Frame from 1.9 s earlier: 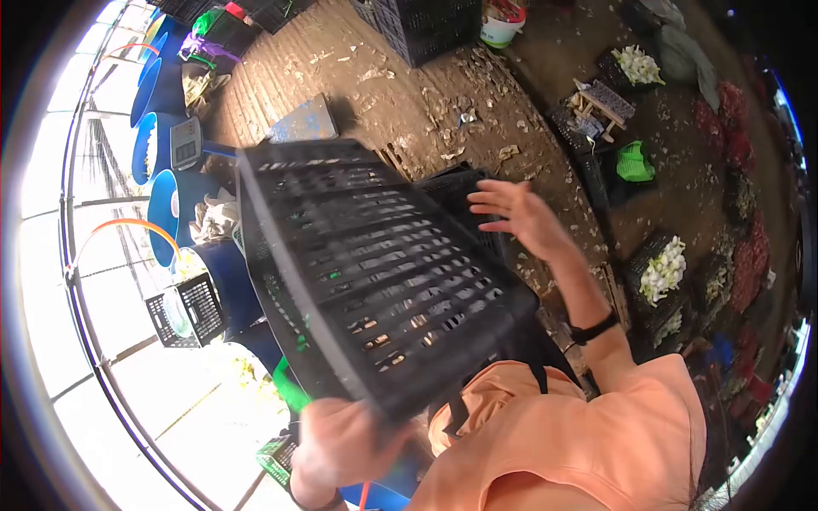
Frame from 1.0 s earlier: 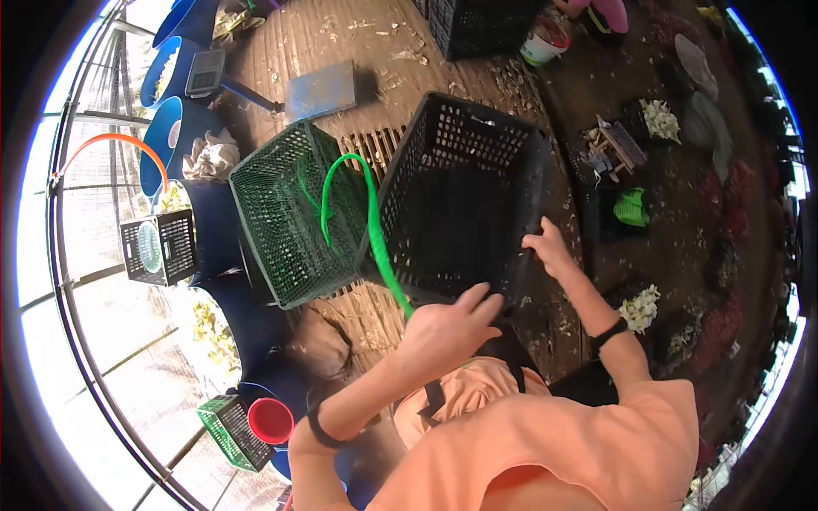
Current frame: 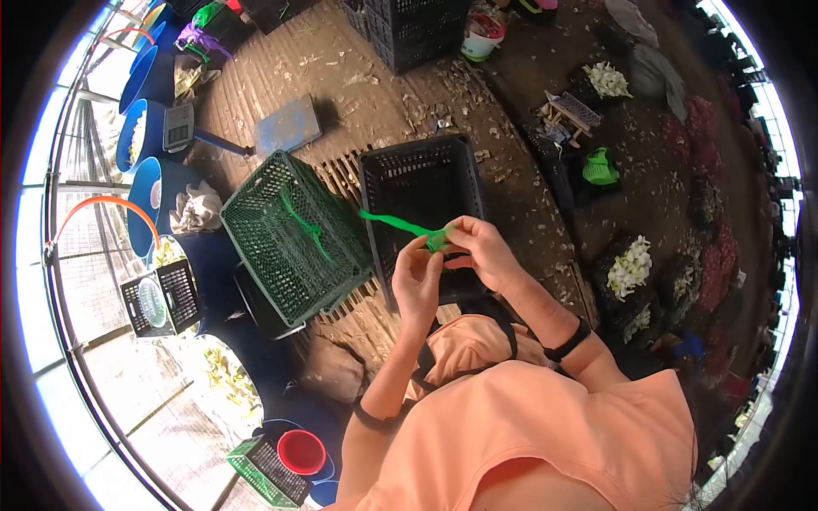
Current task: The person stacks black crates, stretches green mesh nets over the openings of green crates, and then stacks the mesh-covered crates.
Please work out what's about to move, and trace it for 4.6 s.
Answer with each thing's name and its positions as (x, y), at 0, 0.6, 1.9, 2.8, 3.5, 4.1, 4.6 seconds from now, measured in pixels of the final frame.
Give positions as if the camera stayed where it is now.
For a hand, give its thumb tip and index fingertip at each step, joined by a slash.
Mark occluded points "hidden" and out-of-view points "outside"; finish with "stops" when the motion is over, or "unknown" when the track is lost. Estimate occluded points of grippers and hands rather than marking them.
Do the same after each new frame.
green mesh net: (415, 231) (432, 231) (481, 238) (420, 159) (443, 182) (442, 211) (447, 236)
left hand: (433, 251)/(431, 243) (384, 243)/(386, 243) (330, 276)/(344, 278) (329, 164)/(318, 158) (373, 216)/(377, 223) (376, 277)/(386, 293) (400, 299)/(406, 313)
right hand: (452, 229)/(445, 232) (491, 220)/(488, 225) (655, 165)/(648, 154) (491, 119)/(488, 112) (522, 181)/(512, 187) (522, 159)/(517, 159) (525, 237)/(524, 249)

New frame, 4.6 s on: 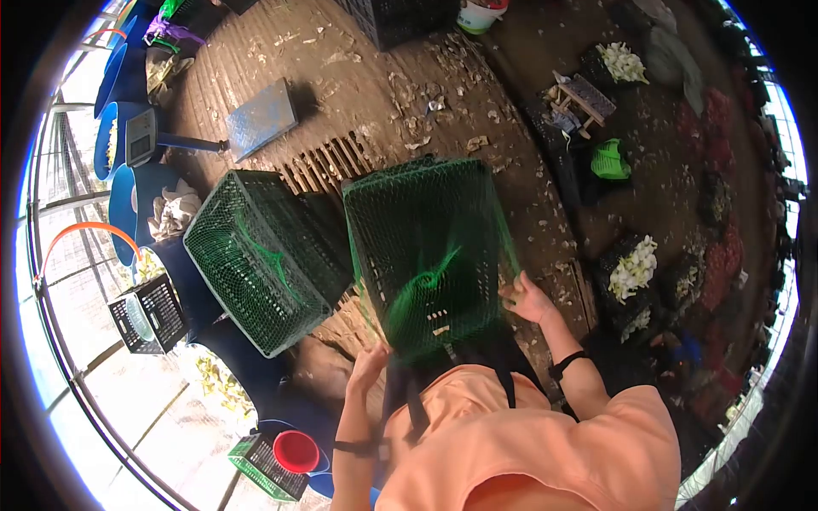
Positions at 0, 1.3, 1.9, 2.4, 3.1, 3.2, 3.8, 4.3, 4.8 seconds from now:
black plastic crate: (426, 255) (411, 253) (417, 239) (408, 244) (394, 248) (391, 246) (390, 246) (390, 242) (393, 250)
green mesh net: (428, 268) (431, 271) (429, 268) (412, 264) (403, 267) (399, 266) (400, 269) (408, 262) (410, 258)
left hand: (375, 339)/(383, 353) (388, 319)/(387, 311) (329, 238)/(342, 239) (299, 200)/(312, 200) (309, 213)/(310, 215) (329, 234)/(309, 229) (327, 248)/(311, 239) (328, 248)/(311, 239) (333, 252)/(311, 242)
right hand: (522, 272)/(519, 287) (480, 256)/(474, 257) (451, 146)/(451, 155) (418, 142)/(425, 153) (427, 135)/(437, 147) (423, 131)/(432, 141) (422, 133)/(429, 140) (446, 130)/(449, 140) (465, 257)/(466, 255)

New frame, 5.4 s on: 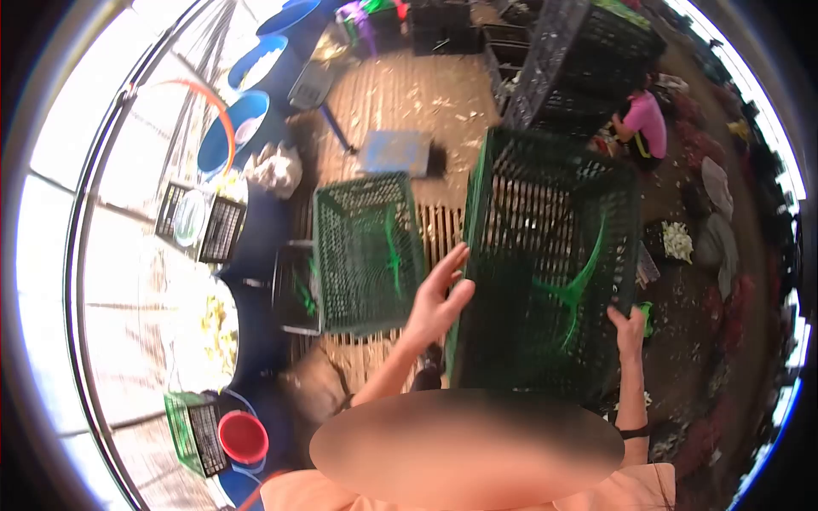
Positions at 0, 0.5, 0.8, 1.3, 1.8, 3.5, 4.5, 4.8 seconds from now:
black plastic crate: (547, 268) (366, 235) (359, 242) stops
green mesh net: (571, 291) (377, 232) (358, 241) stops
green mesh net: hidden hidden hidden (315, 340) (315, 340) hidden (165, 280) (263, 314)
small knotted green mesh scrap: (307, 300) (307, 300) (307, 300) (307, 300) (307, 300) hidden (322, 351) (322, 351)
left hand: (463, 281)/(455, 249) (282, 361)/(292, 341) (310, 344)/(299, 337) (337, 390)/(338, 385) (308, 358)/(309, 357) unknown
right hand: (609, 308)/(609, 303) (423, 247)/(438, 247) (440, 254)/(444, 257) (516, 346)/(511, 348) (294, 325)/(310, 299) unknown

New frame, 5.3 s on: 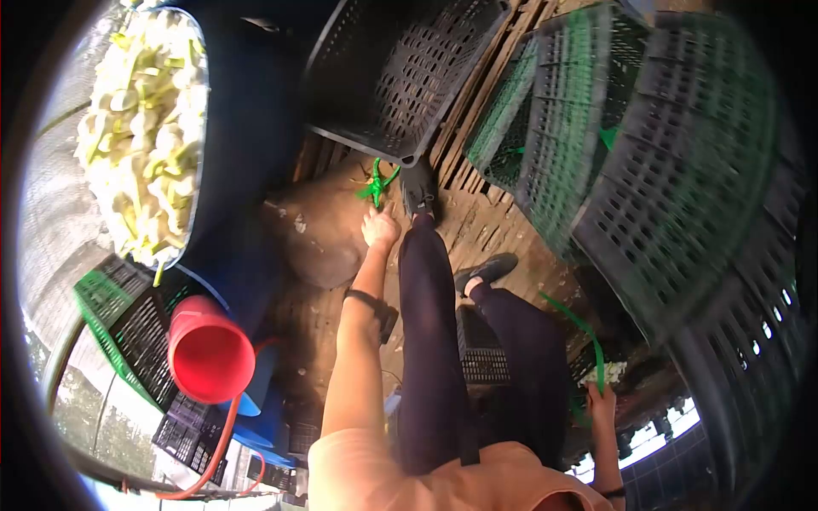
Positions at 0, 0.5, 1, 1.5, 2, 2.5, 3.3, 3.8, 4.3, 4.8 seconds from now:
green mesh net: (592, 339) (573, 331) outside hidden outside hidden hidden hidden hidden hidden
small knotted green mesh scrap: (376, 184) (389, 203) (664, 282) hidden hidden hidden hidden hidden hidden hidden
left hand: (394, 220)/(392, 205) (375, 222)/(372, 220) (562, 442)/(566, 401) (641, 498)/(644, 484) (676, 497)/(675, 489) (747, 458)/(749, 446) (714, 487)/(727, 478) (732, 469)/(734, 457) (716, 482)/(732, 467) (708, 482)/(709, 478)
right hand: (591, 385)/(586, 390) (569, 398)/(564, 400) (586, 439)/(581, 433) (654, 466)/(652, 462) (670, 448)/(671, 448) (711, 489)/(709, 485) (732, 455)/(731, 455) (732, 469)/(733, 467) (730, 471)/(725, 473) unknown

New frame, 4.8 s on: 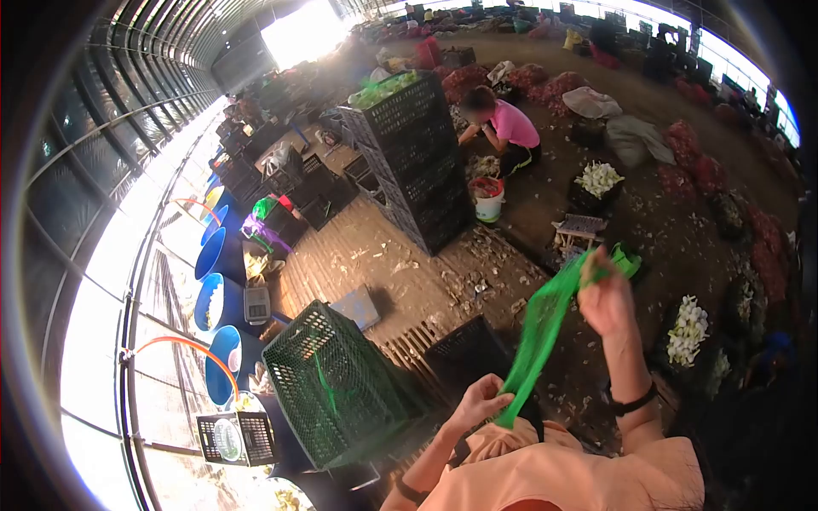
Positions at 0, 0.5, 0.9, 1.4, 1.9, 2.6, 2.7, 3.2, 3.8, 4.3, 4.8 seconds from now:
green mesh net: (542, 326) (520, 313) (479, 369) (499, 373) (499, 367) (499, 379) (503, 383) (506, 372) (512, 371) (509, 360) (541, 361)
left hand: (506, 396)/(508, 393) (486, 388)/(484, 387) (480, 366)/(474, 366) (455, 368)/(451, 368) (528, 386)/(517, 366) (490, 373)/(495, 371) (495, 375)/(498, 373) (502, 378)/(498, 372) (518, 387)/(509, 365) (492, 377)/(497, 372) (544, 371)/(540, 370)
right hand: (603, 252)/(595, 257) (560, 229)/(549, 234) (502, 384)/(499, 388) (539, 363)/(533, 368) (500, 360)/(497, 365) (503, 373)/(503, 364) (501, 377)/(502, 373) (517, 360)/(505, 365) (511, 373)/(511, 370) (538, 352)/(539, 352) (538, 349)/(540, 348)

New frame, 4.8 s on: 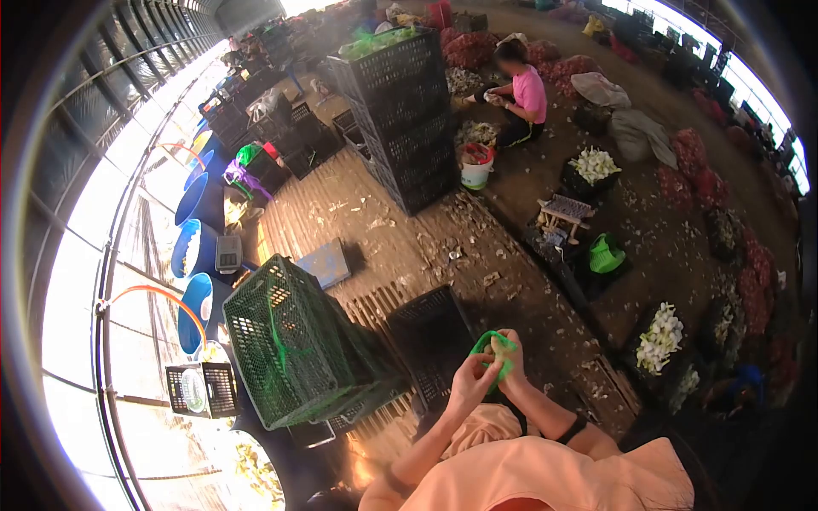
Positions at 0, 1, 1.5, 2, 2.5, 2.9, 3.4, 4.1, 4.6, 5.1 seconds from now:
green mesh net: (493, 350) (458, 343) (434, 357) (397, 359) (409, 349) (432, 345) (459, 331) (428, 336) (454, 309) (450, 312)
left hand: (493, 363)/(491, 360) (414, 356)/(416, 356) (409, 369)/(420, 373) (403, 368)/(406, 362) (407, 362)/(409, 364) (384, 348)/(387, 348) (416, 350)/(417, 350) (384, 336)/(389, 336) (418, 336)/(411, 329) (454, 331)/(451, 321)
right hand: (493, 336)/(495, 336) (496, 333)/(490, 330) (473, 331)/(479, 338) (395, 357)/(406, 352) (431, 334)/(426, 336) (463, 332)/(462, 337) (514, 287)/(505, 291) (471, 321)/(470, 323) (463, 289)/(466, 296) (460, 295)/(458, 306)

